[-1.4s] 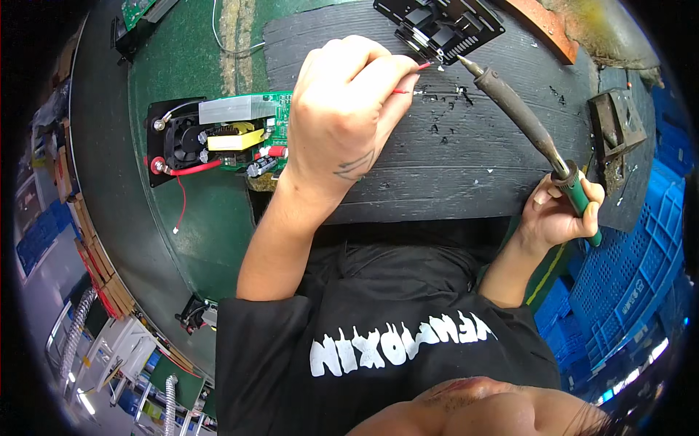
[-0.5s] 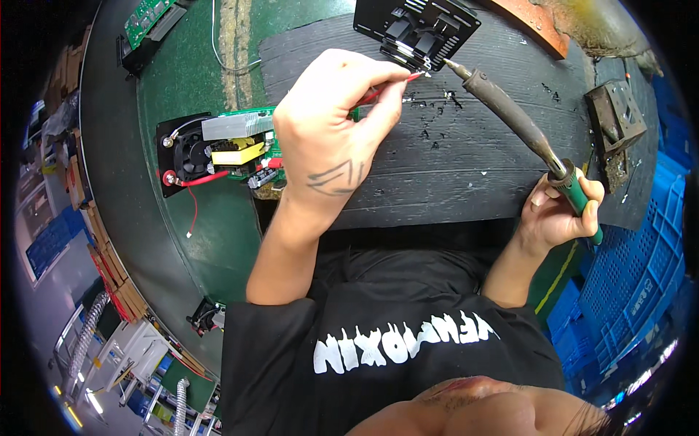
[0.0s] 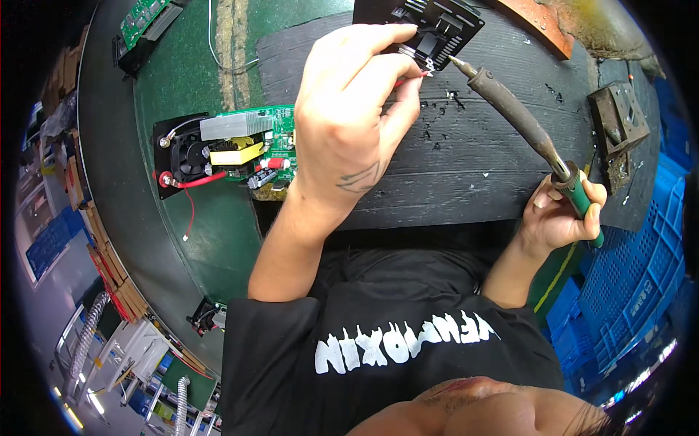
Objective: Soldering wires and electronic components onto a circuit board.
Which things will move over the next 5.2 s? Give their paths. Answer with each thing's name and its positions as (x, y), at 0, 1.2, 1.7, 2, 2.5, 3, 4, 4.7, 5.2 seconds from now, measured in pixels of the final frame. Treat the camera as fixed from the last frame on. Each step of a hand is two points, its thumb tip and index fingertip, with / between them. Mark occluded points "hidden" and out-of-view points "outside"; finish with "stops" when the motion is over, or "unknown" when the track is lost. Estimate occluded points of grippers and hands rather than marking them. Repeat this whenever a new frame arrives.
green circuit board with fan and red wires: (253, 150) (253, 150) (253, 150) (253, 150) (253, 150) (253, 150) (253, 150) (253, 150) (224, 173)
black socket panel: (426, 26) (417, 34) (415, 34) (414, 34) (413, 34) (412, 34) (411, 35) (412, 27) (412, 27)
left hand: (404, 80)/(409, 67) (403, 79)/(406, 72) (404, 81)/(406, 74) (403, 82)/(407, 72) (400, 84)/(407, 72) (400, 84)/(407, 72) (407, 89)/(407, 73) (392, 153)/(374, 56) (372, 164)/(329, 134)
right hand: (602, 215)/(587, 181) (596, 208)/(578, 183) (598, 209)/(579, 180) (596, 206)/(580, 177) (596, 207)/(579, 178) (594, 213)/(578, 187) (599, 215)/(581, 186) (605, 214)/(585, 187) (598, 201)/(581, 174)

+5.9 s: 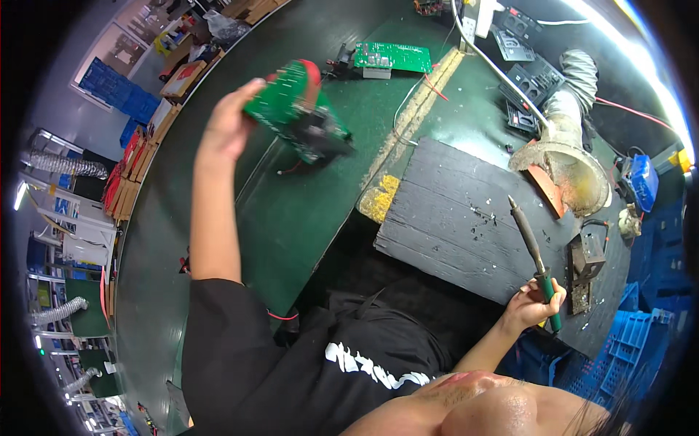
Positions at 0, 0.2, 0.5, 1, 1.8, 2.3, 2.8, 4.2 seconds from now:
green circuit board with fan and red wires: (295, 111) (215, 106) (203, 152) (200, 172) stops
black socket panel: (322, 140) (251, 79) (224, 108) (218, 125) stops
green circuit board with fan and red wires: (382, 59) (382, 59) (382, 59) (386, 56) (335, 119) (327, 134) (358, 172) (373, 180)
left hand: (256, 81)/(267, 82) (175, 86)/(186, 86) (200, 146)/(196, 149) (381, 75)/(378, 33) (328, 123)/(321, 98) (320, 135)/(318, 113) (341, 175)/(357, 140) (478, 129)/(478, 124)

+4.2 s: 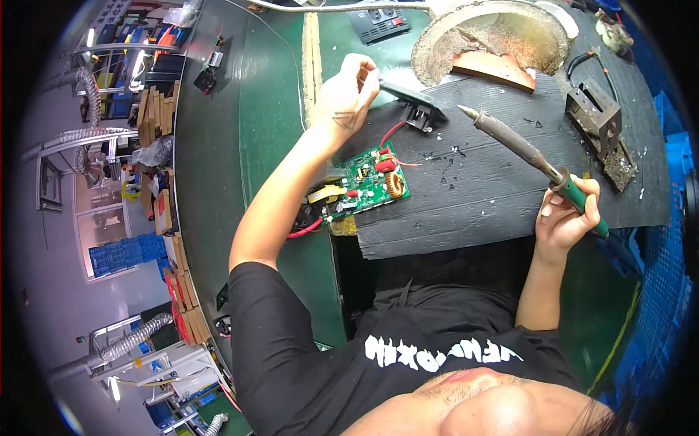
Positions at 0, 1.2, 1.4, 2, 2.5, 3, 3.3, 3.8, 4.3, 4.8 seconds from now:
green-handled soldering iron: (536, 159) (532, 161) (541, 149) (592, 161) (587, 161) (572, 61) (569, 54) (607, 83) (568, 150) (549, 146)
black socket panel: (415, 106) (431, 107) (431, 107) (431, 107) (444, 123) (448, 120) (447, 118) (444, 124) stops
silver solder wire: (299, 98) (289, 115) (302, 145) (366, 176) (402, 172) (403, 167) stops
left hand: (373, 75)/(371, 69) (312, 152)/(311, 147) (307, 147)/(304, 140) (406, 170)/(403, 164) (422, 157)/(416, 151) (423, 149)/(414, 147) (417, 151)/(413, 145) (416, 152)/(412, 152) (419, 156)/(415, 151) (414, 163)/(414, 145)
right hand: (596, 198)/(578, 183) (597, 197)/(575, 177) (609, 194)/(578, 167) (662, 211)/(637, 163) (651, 153)/(639, 150) (604, 48)/(602, 49) (602, 37)/(602, 44) (659, 92)/(642, 99) (626, 168)/(606, 164) (611, 167)/(588, 161)

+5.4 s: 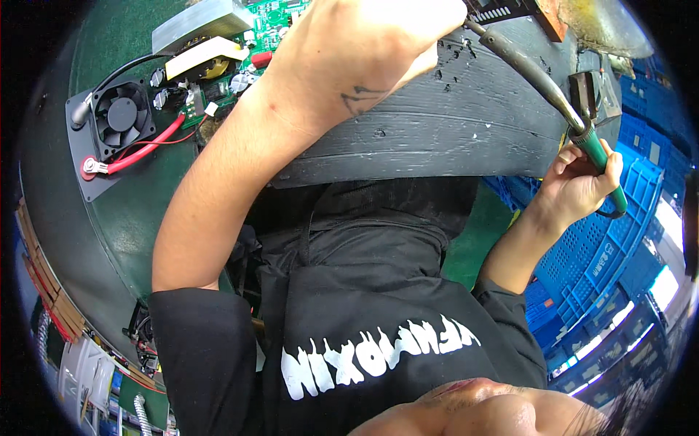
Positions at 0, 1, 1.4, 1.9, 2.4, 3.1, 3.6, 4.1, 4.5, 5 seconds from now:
green-handled soldering iron: (558, 99) (572, 104) (568, 100) (569, 102) (567, 103) (559, 119) (554, 118) (538, 114) stops
black socket panel: (500, 9) (501, 12) (500, 11) (501, 12) outside outside outside outside outside outside
silver solder wire: (465, 21) (469, 19) (469, 18) (468, 19) outside outside outside stops
left hand: (433, 31)/(456, 10) (447, 22)/outside (442, 22)/(469, 2) (440, 23)/(466, 2) outside outside (410, 20)/(395, 6) (419, 12)/outside (452, 22)/(459, 8) (447, 22)/outside
right hand: (619, 162)/(598, 144) (626, 174)/(605, 154) (624, 172)/(603, 152) (624, 171)/(605, 147) (619, 168)/(598, 148) (605, 178)/(590, 161) (602, 175)/(588, 158) (601, 171)/(584, 154) stops

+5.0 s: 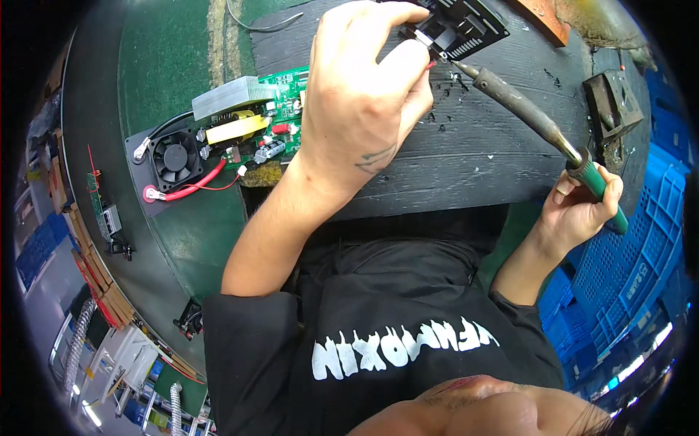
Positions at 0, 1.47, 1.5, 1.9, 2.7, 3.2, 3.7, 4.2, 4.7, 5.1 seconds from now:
left hand: (416, 68)/(431, 36) (420, 45)/(423, 36) (420, 45)/(423, 35) (423, 45)/(423, 34) (423, 46)/(420, 34) (426, 46)/(422, 38) (410, 62)/(432, 43) (444, 101)/(444, 86) (446, 56)/(444, 51) (420, 74)/(427, 56)
right hand: (618, 189)/(599, 172) (606, 181)/(587, 164) (606, 181)/(587, 164) (605, 180)/(585, 164) (607, 188)/(589, 171) (611, 190)/(591, 174) (614, 195)/(595, 179) (614, 198)/(597, 180) (614, 196)/(597, 179) (609, 192)/(592, 175)

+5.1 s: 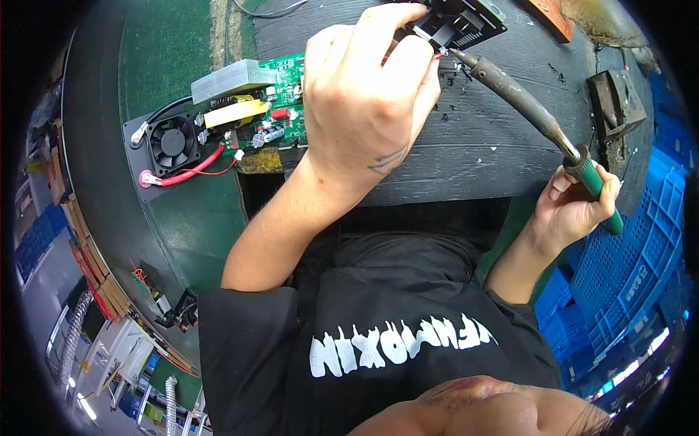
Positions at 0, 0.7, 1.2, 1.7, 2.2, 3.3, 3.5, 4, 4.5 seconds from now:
green-handled soldering iron: (549, 128) (548, 126) (547, 127) (553, 127) (553, 126) (571, 167) (570, 163) (566, 149) (557, 125)
black socket panel: (457, 22) (460, 20) (459, 21) (461, 22) (455, 22) (438, 14) (438, 14) (465, 14) (463, 10)
left hand: (426, 58)/(433, 40) (447, 30)/(452, 18) (443, 37)/(450, 29) (428, 55)/(432, 33) (423, 53)/(429, 34) outside outside (437, 7)/outside (451, 24)/(461, 22)
right hand: (613, 190)/(596, 172) (619, 195)/(602, 173) (620, 195)/(604, 174) (621, 198)/(606, 178) (620, 196)/(604, 176) (619, 233)/(607, 213) (620, 230)/(608, 209) (623, 217)/(609, 197) (623, 191)/(609, 170)

